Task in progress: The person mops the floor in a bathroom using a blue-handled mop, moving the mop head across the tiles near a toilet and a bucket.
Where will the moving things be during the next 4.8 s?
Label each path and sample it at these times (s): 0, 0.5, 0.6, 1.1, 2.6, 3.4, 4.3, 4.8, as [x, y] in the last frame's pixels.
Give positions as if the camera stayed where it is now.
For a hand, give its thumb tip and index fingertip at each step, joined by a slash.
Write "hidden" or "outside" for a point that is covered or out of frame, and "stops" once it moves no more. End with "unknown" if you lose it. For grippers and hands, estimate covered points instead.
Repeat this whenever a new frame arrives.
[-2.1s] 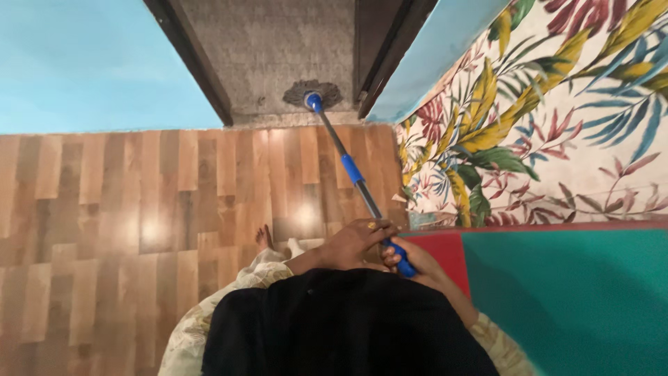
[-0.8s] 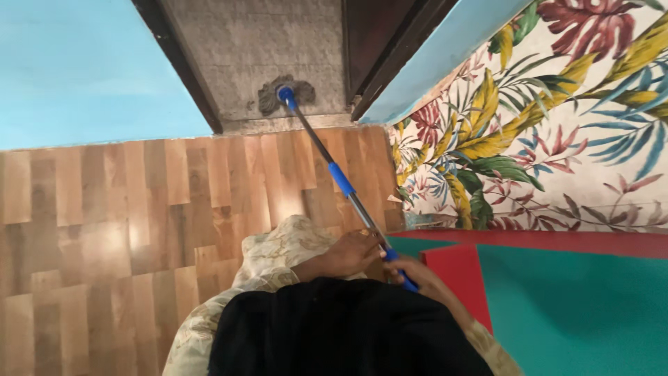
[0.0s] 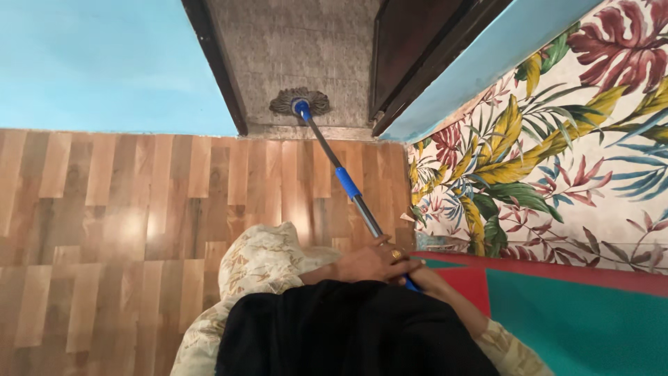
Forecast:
blue-handled mop: [347, 183] [328, 147] [332, 152] [349, 195] [329, 98] [361, 96] [346, 64] outside
left hand: [401, 282]/[419, 262] [375, 241]/[368, 212] [381, 242]/[373, 214] [394, 287]/[419, 262] [371, 184]/[376, 155] [415, 166]/[421, 143] [396, 117]/[407, 106] [363, 41]/[365, 22]
right hand: [391, 264]/[384, 258] [365, 232]/[358, 220] [377, 243]/[369, 225] [408, 277]/[409, 280] [369, 169]/[366, 173] [421, 161]/[420, 159] [425, 135]/[416, 133] [374, 58]/[378, 60]

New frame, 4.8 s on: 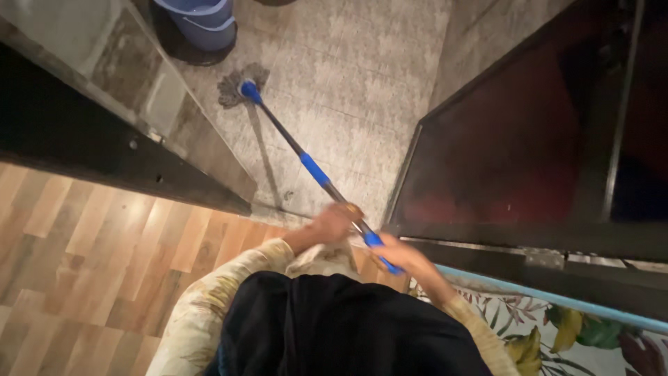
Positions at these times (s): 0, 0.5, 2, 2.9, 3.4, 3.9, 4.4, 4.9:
blue-handled mop: [314, 169] [325, 172] [255, 115] [244, 118] [264, 186] [263, 132] [265, 217] [281, 166]
left hand: [358, 237]/[363, 219] [373, 233]/[379, 219] [298, 164]/[296, 164] [291, 171]/[285, 171] [301, 294]/[277, 278] [302, 218]/[275, 202] [279, 345]/[253, 305] [298, 248]/[276, 227]
right hand: [367, 253]/[370, 253] [395, 250]/[394, 248] [294, 166]/[294, 178] [289, 170]/[282, 161] [288, 246]/[281, 243] [293, 191]/[277, 183] [269, 310]/[265, 306] [292, 227]/[280, 215]

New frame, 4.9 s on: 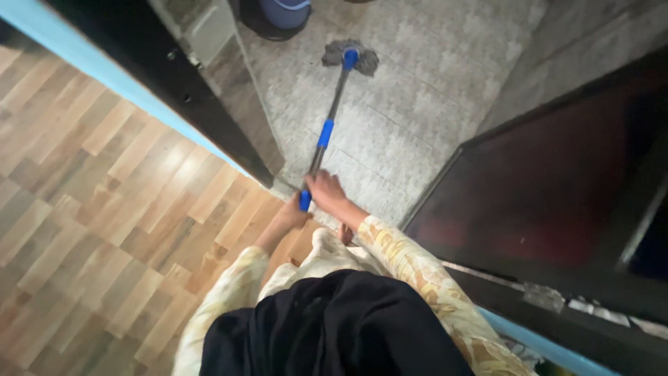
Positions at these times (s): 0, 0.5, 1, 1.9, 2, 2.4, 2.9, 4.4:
blue-handled mop: [326, 134] [311, 162] [335, 133] [372, 129] [383, 115] [391, 119] [412, 89] [423, 112]
left hand: [312, 215]/[299, 188] [262, 263]/[261, 230] [298, 215]/[296, 186] [320, 210]/[320, 173] [334, 192]/[336, 157] [343, 204]/[344, 174] [374, 163]/[374, 148] [379, 211]/[401, 205]
right hand: [314, 193]/[308, 178] [270, 243]/[265, 235] [298, 199]/[294, 194] [327, 189]/[325, 180] [340, 174]/[339, 165] [352, 180]/[354, 172] [369, 152]/[373, 147] [382, 168]/[375, 171]

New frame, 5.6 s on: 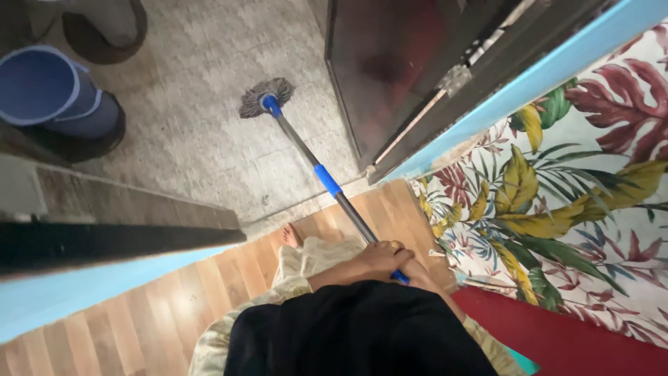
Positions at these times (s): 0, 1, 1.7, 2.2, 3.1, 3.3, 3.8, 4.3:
blue-handled mop: [328, 180] [328, 203] [326, 238] [305, 253] [315, 242] [314, 212] [329, 211] [294, 115]
left hand: [400, 281]/[408, 252] [387, 303]/[395, 273] [375, 346]/[387, 320] [346, 355]/[348, 317] [367, 343]/[365, 307] [354, 303]/[353, 271] [373, 316]/[371, 271] [327, 196]/[323, 165]
right hand: [380, 266]/[373, 243] [367, 261]/[364, 262] [366, 305]/[357, 305] [339, 305]/[331, 306] [341, 290]/[335, 292] [332, 255]/[325, 259] [339, 268]/[333, 273] [302, 170]/[297, 174]

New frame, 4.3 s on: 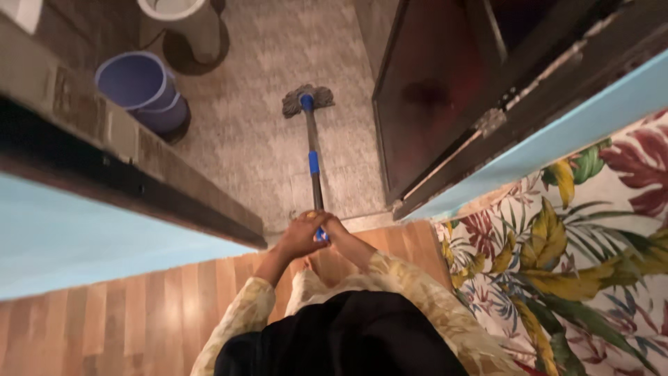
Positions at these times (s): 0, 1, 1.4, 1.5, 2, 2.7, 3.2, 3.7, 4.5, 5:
blue-handled mop: [314, 163] [314, 74] [311, 103] [316, 98] [308, 58] [312, 92] [307, 102] [307, 115] [312, 174] [315, 165]
left hand: [329, 245]/[331, 215] [330, 139]/[307, 125] [313, 172]/[306, 171] [325, 168]/[313, 163] [322, 130]/[304, 119] [321, 175]/[306, 160] [313, 192]/[296, 174] [309, 207]/[293, 190] [305, 281]/[286, 258] [319, 246]/[303, 226]
right hand: [312, 214]/[307, 217] [316, 123]/[314, 134] [304, 166]/[313, 180] [310, 162]/[315, 174] [327, 117]/[314, 102] [312, 151]/[305, 147] [311, 171]/[302, 162] [311, 184]/[303, 179] [312, 257]/[301, 246] [326, 232]/[310, 217]

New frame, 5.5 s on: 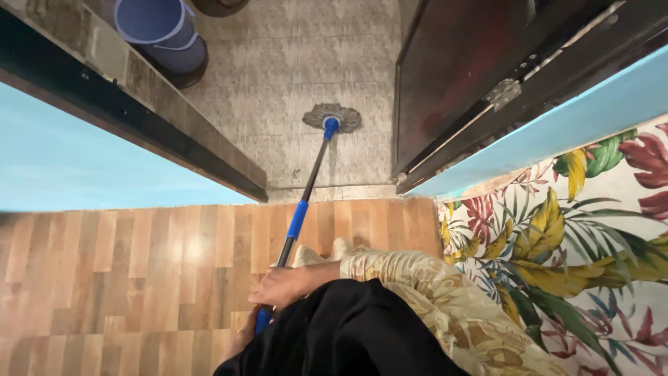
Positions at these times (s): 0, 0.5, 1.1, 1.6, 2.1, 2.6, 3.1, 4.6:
blue-handled mop: [297, 219] [320, 173] [308, 264] [321, 216] [313, 289] [314, 224] [346, 230] [340, 287]
left hand: [264, 319]/[255, 287] [313, 249]/[299, 230] outside/[261, 354] [311, 313]/[297, 288] outside [289, 310]/[280, 291] [357, 313]/[358, 299] outside/[368, 355]
right hand: [276, 314]/[266, 299] [308, 250]/[301, 236] [283, 375]/[272, 360] [311, 294]/[304, 284] outside [287, 290]/[288, 285] [363, 308]/[355, 316] [362, 348]/[353, 350]

